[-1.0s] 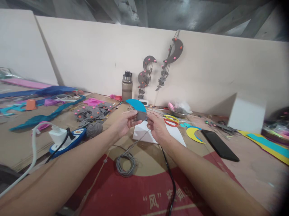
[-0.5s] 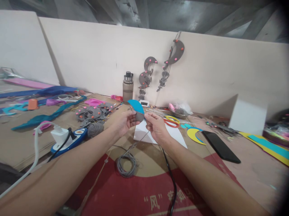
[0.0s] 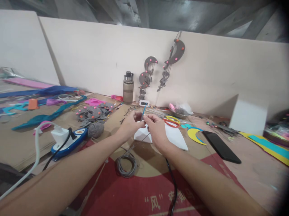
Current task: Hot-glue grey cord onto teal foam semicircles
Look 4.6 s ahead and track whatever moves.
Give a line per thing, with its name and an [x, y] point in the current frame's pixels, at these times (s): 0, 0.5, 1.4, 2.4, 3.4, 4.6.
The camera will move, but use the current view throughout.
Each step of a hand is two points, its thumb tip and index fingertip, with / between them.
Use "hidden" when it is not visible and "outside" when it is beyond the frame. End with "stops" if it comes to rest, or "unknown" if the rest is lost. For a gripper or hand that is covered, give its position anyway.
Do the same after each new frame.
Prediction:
teal foam semicircle: [144, 111] [148, 112] [138, 107] [136, 109] stops
blue hot glue gun: hidden hidden [146, 119] [146, 119] [146, 119] [160, 102]
right hand: [144, 116]/[143, 118] [145, 118]/[145, 119] [146, 120]/[148, 123] [156, 123]/[158, 121] [156, 121]/[161, 127] [154, 114]/[156, 110]

